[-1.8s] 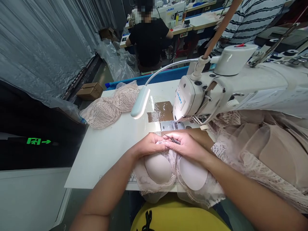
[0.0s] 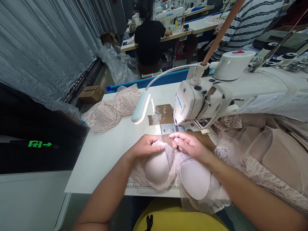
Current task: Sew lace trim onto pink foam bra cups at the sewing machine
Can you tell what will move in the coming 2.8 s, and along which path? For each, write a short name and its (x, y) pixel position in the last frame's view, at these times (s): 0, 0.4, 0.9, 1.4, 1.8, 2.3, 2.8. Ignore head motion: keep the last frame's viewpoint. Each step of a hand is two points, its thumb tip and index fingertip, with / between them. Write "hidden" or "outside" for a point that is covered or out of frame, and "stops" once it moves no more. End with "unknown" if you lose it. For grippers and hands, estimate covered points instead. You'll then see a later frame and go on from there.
pink lace bra with two joined cups: (177, 173) (176, 173) (177, 174) (177, 175) (179, 172) (178, 172) (137, 147)
metal thread snips: (174, 142) (173, 145) (172, 145) (168, 141) (181, 142) (209, 163) (155, 138)
left hand: (166, 148)/(164, 149) (167, 147)/(165, 149) (169, 149)/(161, 152) (171, 151)/(165, 154) (158, 153)/(161, 147) (159, 152)/(154, 153) (126, 148)/(119, 152)
right hand: (175, 138)/(169, 138) (170, 147)/(167, 144) (169, 146)/(167, 146) (167, 146)/(166, 142) (173, 145)/(175, 144) (204, 164)/(213, 170) (152, 142)/(145, 135)

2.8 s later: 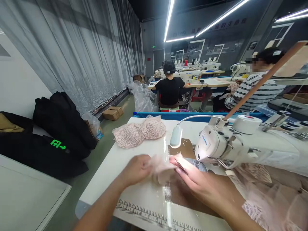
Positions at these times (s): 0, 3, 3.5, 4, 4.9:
pink lace bra with two joined cups: (161, 170) (141, 131) stops
metal thread snips: (180, 166) hidden hidden hidden outside

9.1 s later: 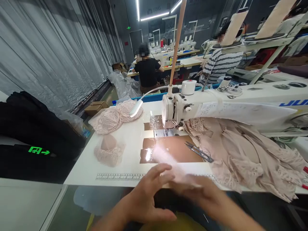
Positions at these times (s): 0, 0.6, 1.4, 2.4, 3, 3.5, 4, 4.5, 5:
pink foam bra cup with lace: (199, 191) (169, 207) (163, 173) (162, 172) (170, 161) (160, 172) (160, 173) (165, 171) (165, 169)
left hand: (177, 228)/(180, 185) (165, 222)/(173, 197) (150, 155)/(152, 166) (149, 152)/(152, 164) (159, 185)/(155, 193) (158, 167)/(160, 165) (159, 159)/(158, 164) (166, 159)/(160, 160) (164, 150)/(160, 155)

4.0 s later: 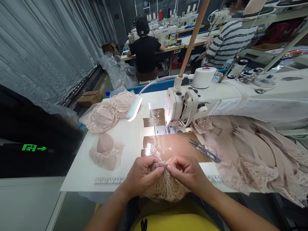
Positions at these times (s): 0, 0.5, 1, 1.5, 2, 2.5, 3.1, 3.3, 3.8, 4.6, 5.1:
pink foam bra cup with lace: (106, 151) (106, 151) (106, 151) (106, 151) (106, 151) (106, 151) (106, 151) (106, 151) (106, 151) (156, 189) (216, 151)
pink foam bra cup with lace: (165, 182) (172, 182) (172, 180) (153, 137) (161, 147) (158, 140) (156, 137) (155, 136) (138, 148) (107, 150) (107, 150)
left hand: (164, 169)/(162, 172) (173, 170)/(165, 168) (170, 159)/(164, 162) (164, 138)/(164, 143) (171, 141)/(174, 141) (169, 136)/(172, 134) (166, 134)/(171, 130) (165, 135)/(169, 129) (137, 140)/(137, 134) (144, 166)/(145, 166) (138, 168)/(135, 149)
right hand: (167, 165)/(172, 173) (172, 163)/(176, 169) (175, 158)/(178, 164) (184, 142)/(179, 145) (178, 143)/(172, 143) (177, 140)/(170, 135) (179, 142)/(169, 136) (180, 141)/(169, 136) (177, 140)/(169, 137) (169, 177)/(151, 160) (184, 182)/(180, 182)

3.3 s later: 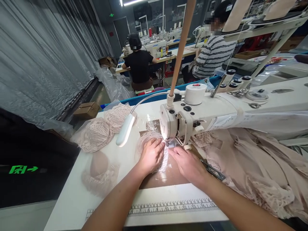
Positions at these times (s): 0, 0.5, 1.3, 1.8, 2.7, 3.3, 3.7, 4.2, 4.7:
pink foam bra cup with lace: (100, 174) (100, 174) (157, 222) (219, 169) (179, 216) (168, 198) (166, 192) (176, 204) (173, 212)
pink foam bra cup with lace: (153, 153) (137, 167) (100, 172) stops
left hand: (163, 150)/(166, 143) (133, 160)/(133, 153) (140, 199)/(141, 196) (134, 195)/(131, 171) (163, 227)/(162, 194) (150, 196)/(153, 192) (164, 218)/(166, 187) outside/(152, 195) (170, 218)/(165, 207)
right hand: (179, 157)/(168, 151) (176, 157)/(168, 152) (169, 215)/(149, 186) (188, 217)/(184, 215) (179, 219)/(179, 213) (186, 188)/(186, 201) (177, 191)/(179, 195) (176, 201)/(178, 201) (171, 193)/(177, 203)

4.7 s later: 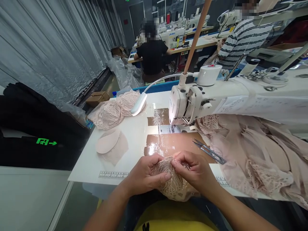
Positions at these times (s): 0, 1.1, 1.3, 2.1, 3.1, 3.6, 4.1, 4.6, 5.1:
pink foam bra cup with lace: (172, 180) (180, 182) (158, 163) (158, 137) (158, 134) (159, 133) (156, 133) (170, 159) (169, 157)
left hand: (170, 176)/(166, 171) (172, 158)/(168, 165) (142, 139)/(141, 143) (176, 144)/(173, 149) (171, 134)/(175, 132) (169, 132)/(172, 129) (161, 137)/(166, 132) (174, 147)/(177, 142) (172, 142)/(175, 134)
right hand: (173, 161)/(177, 169) (178, 154)/(182, 161) (190, 146)/(187, 150) (179, 144)/(174, 145) (182, 139)/(172, 134) (183, 140)/(173, 137) (183, 138)/(173, 135) (182, 139)/(175, 138) (183, 140)/(176, 138)

